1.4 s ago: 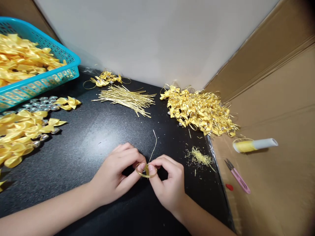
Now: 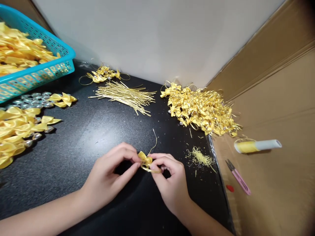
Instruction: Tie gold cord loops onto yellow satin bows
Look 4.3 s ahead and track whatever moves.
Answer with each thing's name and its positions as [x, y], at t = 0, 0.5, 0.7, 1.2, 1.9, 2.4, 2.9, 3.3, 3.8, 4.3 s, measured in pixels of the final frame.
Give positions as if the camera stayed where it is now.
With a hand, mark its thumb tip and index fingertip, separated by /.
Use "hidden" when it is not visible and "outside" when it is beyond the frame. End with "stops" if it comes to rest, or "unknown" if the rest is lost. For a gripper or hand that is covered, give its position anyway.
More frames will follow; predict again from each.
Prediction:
yellow satin bow with silver bell: [145, 159] [147, 162] [147, 166] [144, 164] [147, 161] [149, 163] [146, 159] [143, 156] [142, 151] [139, 150]
flat gold cord: [151, 171] [148, 180] [145, 184] [146, 182] [142, 169] [147, 167] [138, 163] [136, 167] [135, 167] [132, 154]
needle with yellow thread: [156, 140] [154, 141] [152, 143] [152, 143] [152, 143] [151, 144] [148, 170] [151, 173] [147, 172] [150, 166]
left hand: [136, 162]/[139, 166] [142, 156]/[146, 152] [146, 161]/[142, 168] [150, 172]/[143, 169] [145, 165]/[139, 174] [142, 168]/[138, 178] [145, 159]/[138, 170] [141, 155]/[133, 167] [139, 153]/[134, 163] [143, 149]/[135, 159]
right hand: [152, 167]/[148, 172] [154, 168]/[149, 174] [153, 169]/[149, 175] [152, 168]/[150, 176] [152, 167]/[154, 180] [152, 166]/[145, 164] [150, 174]/[149, 181] [160, 181]/[157, 189] [153, 178]/[152, 185] [158, 169]/[155, 173]

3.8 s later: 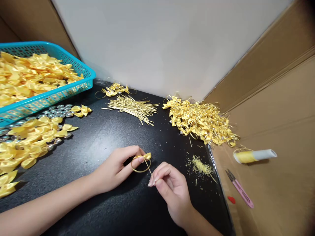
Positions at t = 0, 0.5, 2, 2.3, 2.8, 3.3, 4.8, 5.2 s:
yellow satin bow with silver bell: [146, 157] [144, 155] [150, 188] [153, 182] [149, 165] [148, 165] [150, 160] [150, 160]
flat gold cord: [140, 171] [138, 159] [141, 207] [145, 195] [139, 162] [139, 163] [140, 183] [142, 183]
needle with yellow thread: [151, 174] [153, 170] [158, 166] [168, 161] [154, 172] [155, 173] [152, 171] [160, 171]
left hand: [144, 159]/[139, 168] [148, 154]/[140, 163] [151, 187]/[150, 179] [152, 181]/[147, 187] [152, 164]/[147, 166] [150, 165]/[147, 166] [143, 168]/[148, 164] [142, 167]/[149, 164]
right hand: [156, 180]/[155, 187] [160, 173]/[158, 178] [159, 156]/[160, 158] [170, 153]/[171, 160] [156, 178]/[157, 186] [158, 177]/[158, 185] [156, 171]/[153, 174] [166, 164]/[155, 169]

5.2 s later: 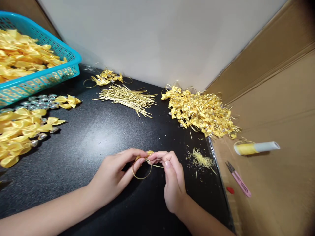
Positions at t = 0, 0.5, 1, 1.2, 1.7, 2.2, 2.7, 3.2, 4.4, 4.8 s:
yellow satin bow with silver bell: [148, 155] [169, 159] [165, 168] [155, 161] [153, 169] [158, 159] [152, 164] [152, 166] [146, 165] [146, 165]
flat gold cord: [140, 178] [153, 154] [150, 157] [136, 146] [126, 129] [134, 130] [134, 130] [134, 130] [134, 130] [148, 138]
needle with yellow thread: [159, 167] [176, 156] [173, 153] [171, 154] [165, 160] [169, 151] [165, 145] [156, 141] [154, 136] [157, 138]
left hand: [140, 162]/[147, 159] [143, 149]/[144, 152] [142, 147]/[143, 156] [127, 127]/[123, 142] [115, 117]/[115, 122] [146, 193]/[163, 171] [149, 197]/[156, 168] [150, 188]/[155, 167] [134, 137]/[135, 133] [149, 149]/[144, 137]
right hand: [166, 159]/[153, 164] [184, 148]/[180, 156] [179, 146]/[176, 153] [180, 146]/[176, 152] [176, 148]/[172, 154] [174, 144]/[171, 146] [168, 135]/[168, 139] [159, 132]/[159, 137] [157, 142]/[155, 144] [165, 147]/[158, 141]

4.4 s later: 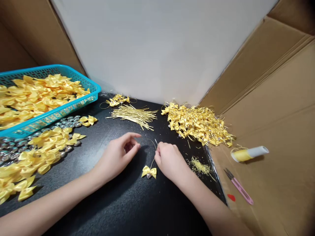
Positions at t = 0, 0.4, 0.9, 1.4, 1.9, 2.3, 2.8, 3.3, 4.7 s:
flat gold cord: [147, 138] [151, 148] [151, 156] [150, 162] [149, 174] [149, 174] [150, 174] [149, 174] [153, 174]
left hand: [139, 146]/[140, 143] [152, 157]/[148, 147] [148, 153]/[146, 154] [149, 159]/[146, 161] [147, 165]/[150, 163] [147, 167]/[151, 165] [147, 168]/[151, 166] [148, 168]/[151, 167] [147, 166]/[146, 170]
right hand: [158, 151]/[157, 153] [165, 154]/[160, 150] [157, 161]/[153, 160] [156, 163]/[155, 163] [156, 165]/[157, 168] [156, 164]/[157, 167] [156, 164]/[156, 168] [155, 165]/[155, 169] [156, 168]/[155, 171]

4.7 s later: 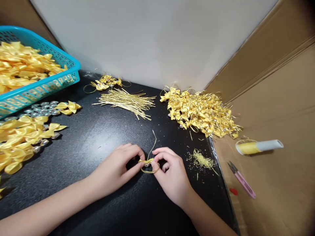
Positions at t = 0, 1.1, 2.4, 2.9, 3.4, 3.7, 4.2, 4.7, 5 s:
yellow satin bow with silver bell: [147, 162] [146, 159] [148, 161] [146, 155] [143, 152] [148, 156] [150, 159] [146, 158] [144, 152]
flat gold cord: [149, 172] [146, 173] [145, 166] [140, 157] [142, 165] [142, 161] [146, 164] [141, 161] [139, 151]
needle with yellow thread: [156, 140] [156, 140] [152, 143] [148, 165] [143, 145] [144, 147] [144, 150] [145, 159] [146, 166]
left hand: [143, 162]/[142, 165] [150, 166]/[149, 166] [143, 167]/[145, 172] [147, 159]/[142, 167] [144, 157]/[142, 163] [141, 161]/[142, 167] [142, 163]/[141, 170] [142, 162]/[141, 170] [144, 155]/[140, 164]
right hand: [154, 164]/[152, 167] [153, 162]/[150, 167] [152, 161]/[151, 166] [152, 168]/[150, 174] [145, 173]/[145, 172] [151, 160]/[149, 150] [153, 160]/[150, 164] [151, 163]/[148, 167] [151, 170]/[149, 177]

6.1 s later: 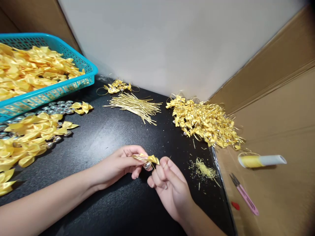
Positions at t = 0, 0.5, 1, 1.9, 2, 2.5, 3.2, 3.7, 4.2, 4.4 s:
yellow satin bow with silver bell: [150, 161] [150, 157] [152, 170] [149, 159] stops
flat gold cord: [140, 157] [140, 156] [140, 164] [140, 164] [141, 167] [145, 159] [135, 163] [141, 153] stops
needle with yellow thread: [166, 163] [170, 161] [160, 160] [162, 166] [162, 167] [166, 162] [168, 159] hidden hidden hidden
left hand: [151, 161]/[147, 164] [151, 158]/[147, 162] [152, 169]/[144, 171] [153, 159]/[147, 166] [152, 159]/[146, 167] [151, 161]/[148, 165] [152, 158]/[147, 168] [152, 160]/[147, 168] stops
right hand: [166, 163]/[163, 171] [171, 160]/[170, 170] [157, 162]/[156, 170] [169, 165]/[165, 170] [168, 166]/[164, 170] [168, 158]/[167, 163] [171, 156]/[168, 161] [157, 168]/[155, 171] [159, 167]/[157, 171] [160, 167]/[157, 171]

